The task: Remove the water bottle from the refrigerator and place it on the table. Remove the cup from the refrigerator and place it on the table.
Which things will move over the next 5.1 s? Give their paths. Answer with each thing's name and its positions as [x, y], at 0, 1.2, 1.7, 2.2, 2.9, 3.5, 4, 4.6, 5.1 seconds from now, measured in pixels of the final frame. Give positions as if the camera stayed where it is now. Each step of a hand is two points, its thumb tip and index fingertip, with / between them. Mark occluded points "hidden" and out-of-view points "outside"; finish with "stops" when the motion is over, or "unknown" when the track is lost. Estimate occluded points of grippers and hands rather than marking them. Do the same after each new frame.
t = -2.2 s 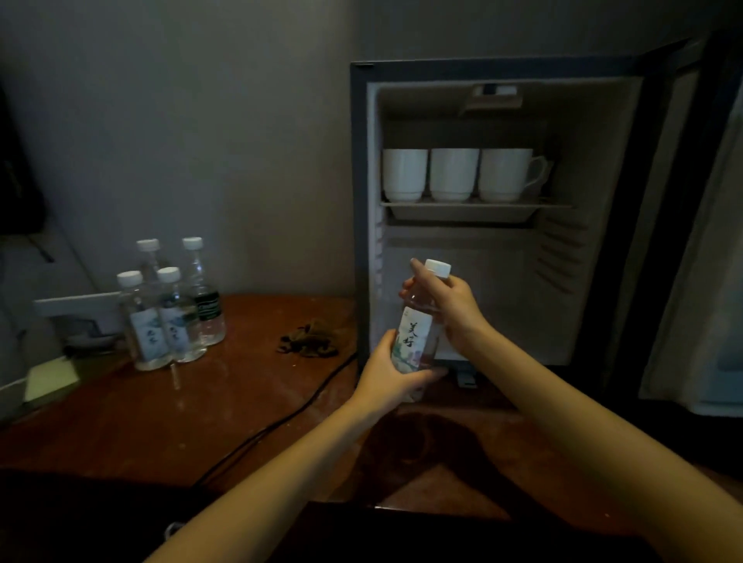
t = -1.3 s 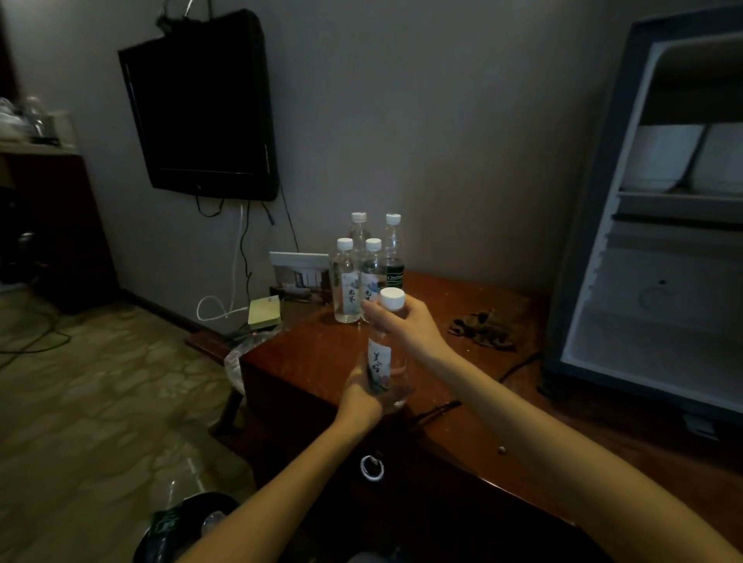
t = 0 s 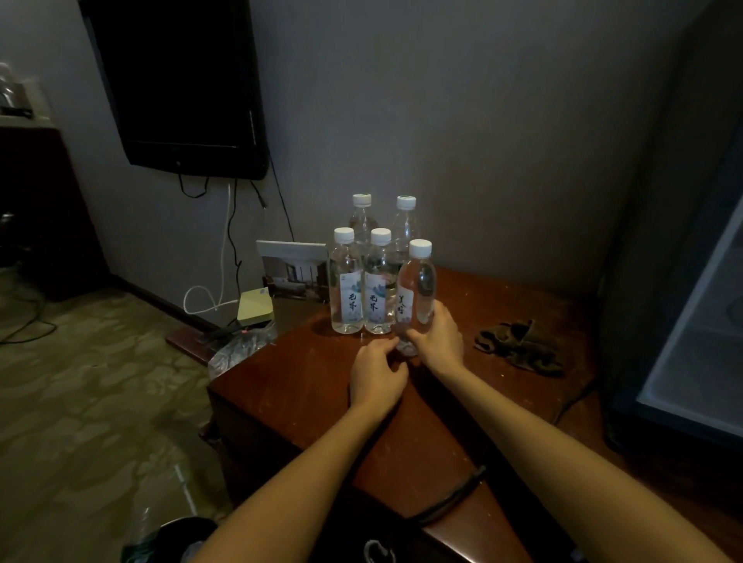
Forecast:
clear water bottle with white cap: [414, 300] [413, 289] [412, 292] [431, 281] [431, 281] [431, 281] hidden hidden hidden
left hand: [406, 362]/[403, 334] [397, 342]/[373, 299] [398, 356]/[386, 313] [443, 387]/[446, 350] outside outside outside outside outside
right hand: [395, 326]/[416, 307] [393, 330]/[420, 317] [391, 340]/[413, 325] [478, 395]/[463, 371] outside outside outside outside outside

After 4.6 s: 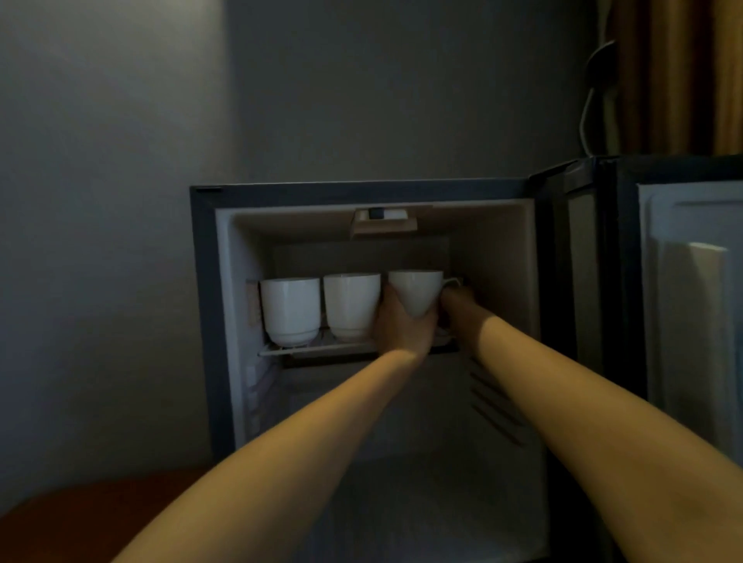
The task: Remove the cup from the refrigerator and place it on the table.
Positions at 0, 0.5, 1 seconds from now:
right hand: [445, 286]/[428, 295] [448, 268]/[431, 279] [456, 265]/[432, 278]

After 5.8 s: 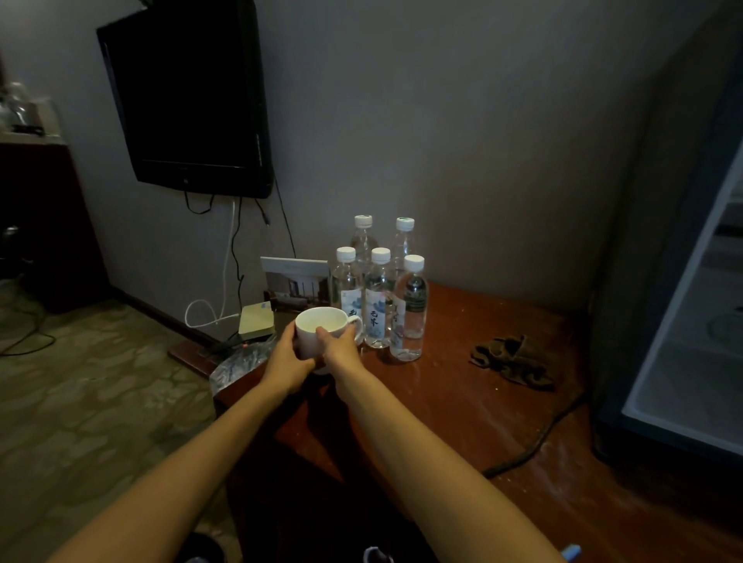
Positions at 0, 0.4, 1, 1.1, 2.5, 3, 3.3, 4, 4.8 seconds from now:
left hand: [314, 366]/[300, 322] [310, 358]/[304, 319] [322, 378]/[309, 356] [326, 385]/[308, 358] outside outside outside outside outside

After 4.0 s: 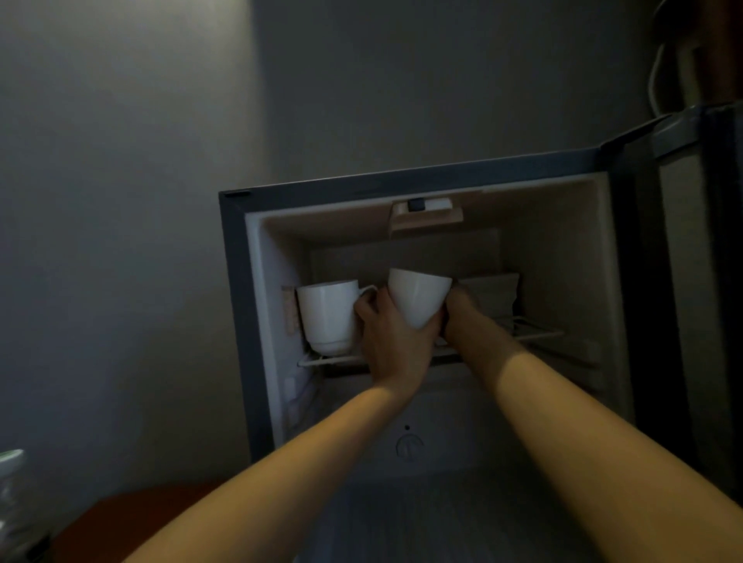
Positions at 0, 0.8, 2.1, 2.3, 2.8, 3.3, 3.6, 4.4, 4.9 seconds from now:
white ceramic mug: [417, 301] [415, 297] [409, 293] [385, 318] [163, 538] outside outside outside hidden
left hand: [442, 308]/[389, 287] [448, 276]/[390, 278] [452, 324]/[379, 255] [435, 346]/[348, 268] outside/[82, 473] unknown
right hand: [435, 266]/[417, 278] [449, 269]/[429, 278] [451, 249]/[413, 264] [447, 269]/[432, 297] [307, 394]/[282, 456] outside outside outside unknown

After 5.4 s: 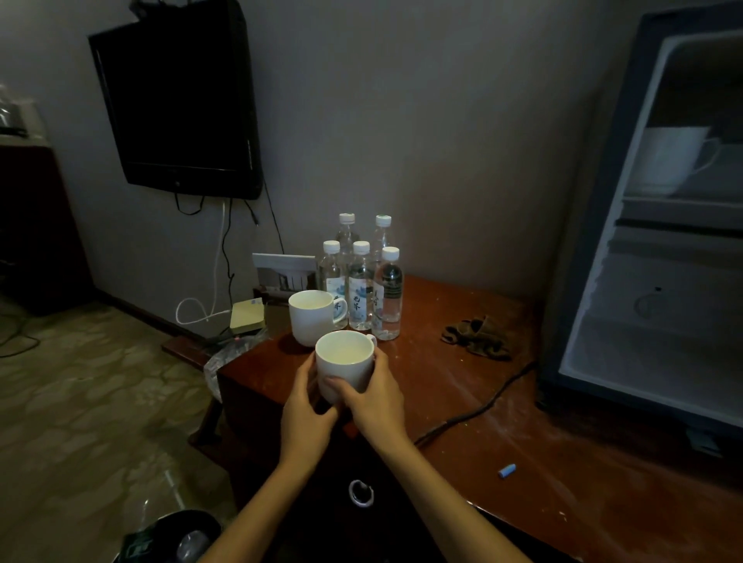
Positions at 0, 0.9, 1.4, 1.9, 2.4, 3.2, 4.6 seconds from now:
white ceramic mug: [345, 364] [345, 330] [349, 324] stops
left hand: [340, 406]/[319, 352] [341, 367]/[326, 332] [343, 356]/[328, 323] [342, 359]/[330, 331] [374, 374]/[351, 334] [681, 268]/[650, 228] [683, 153]/[639, 138]
right hand: [327, 378]/[368, 337] [337, 347]/[367, 313] [343, 343]/[372, 314] [343, 343]/[372, 316] [398, 344]/[396, 335] [700, 256]/[693, 243] [705, 153]/[706, 161]

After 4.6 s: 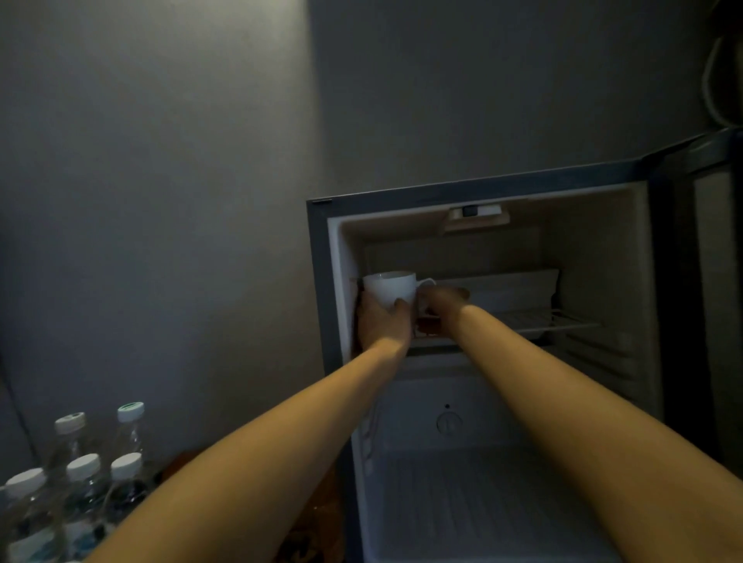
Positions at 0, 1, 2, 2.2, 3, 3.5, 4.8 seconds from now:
white ceramic mug: [391, 296] [402, 296] [415, 287] [412, 287] [428, 302] [405, 396] outside
left hand: [396, 296]/[367, 284] [433, 274]/[398, 273] [441, 290]/[413, 274] [439, 292]/[403, 271] [469, 330]/[405, 276] [467, 477]/[365, 361] outside
right hand: [418, 291]/[427, 293] [434, 284]/[424, 290] [437, 266]/[425, 277] [435, 264]/[416, 276] [464, 264]/[417, 283] [460, 331]/[403, 354] outside

